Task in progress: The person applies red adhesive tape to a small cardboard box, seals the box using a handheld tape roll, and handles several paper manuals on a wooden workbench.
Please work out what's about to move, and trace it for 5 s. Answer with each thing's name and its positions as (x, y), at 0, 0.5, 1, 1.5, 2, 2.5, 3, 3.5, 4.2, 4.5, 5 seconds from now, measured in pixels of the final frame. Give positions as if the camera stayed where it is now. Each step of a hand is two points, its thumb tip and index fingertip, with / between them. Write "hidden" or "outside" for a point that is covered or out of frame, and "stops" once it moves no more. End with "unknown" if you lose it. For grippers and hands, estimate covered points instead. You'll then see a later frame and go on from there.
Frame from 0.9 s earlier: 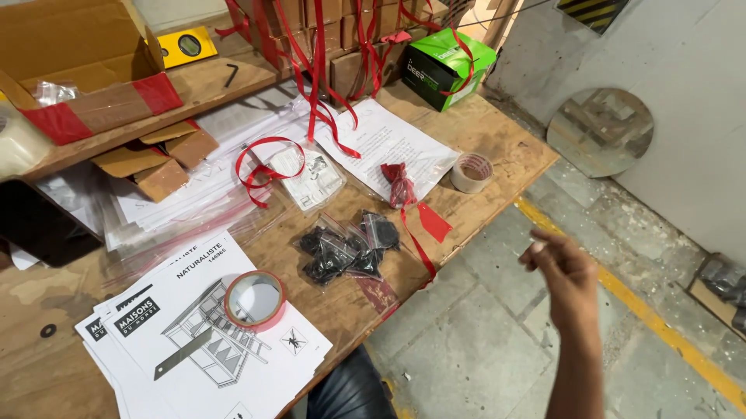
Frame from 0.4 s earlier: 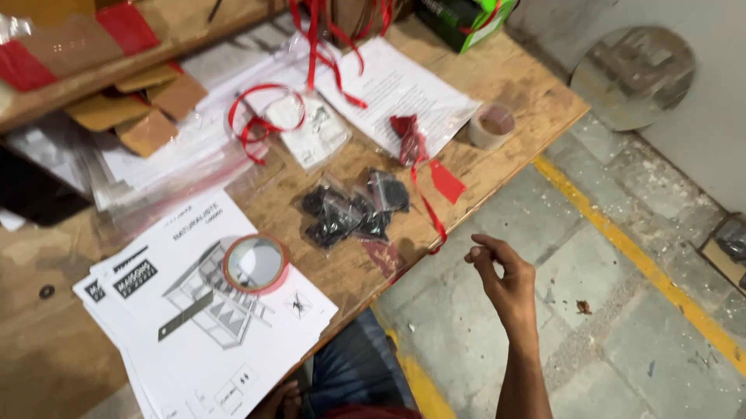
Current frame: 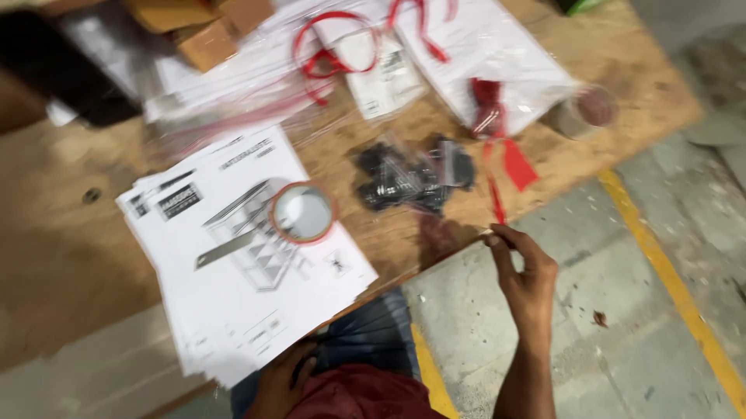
metal cutter blade: (226, 248) (226, 248) (218, 261) (218, 261) (362, 256) (540, 249) (707, 239) outside outside outside outside
left hand: (312, 360)/(311, 343) outside/(245, 401) outside outside/(284, 417) outside outside/(428, 418) outside outside outside outside outside
right hand: (492, 240)/(494, 228) (322, 268)/(308, 252) (218, 283)/(207, 274) (225, 280)/(222, 270) (325, 273)/(322, 252) (551, 277)/(547, 255) (709, 238)/(701, 246) outside outside outside outside

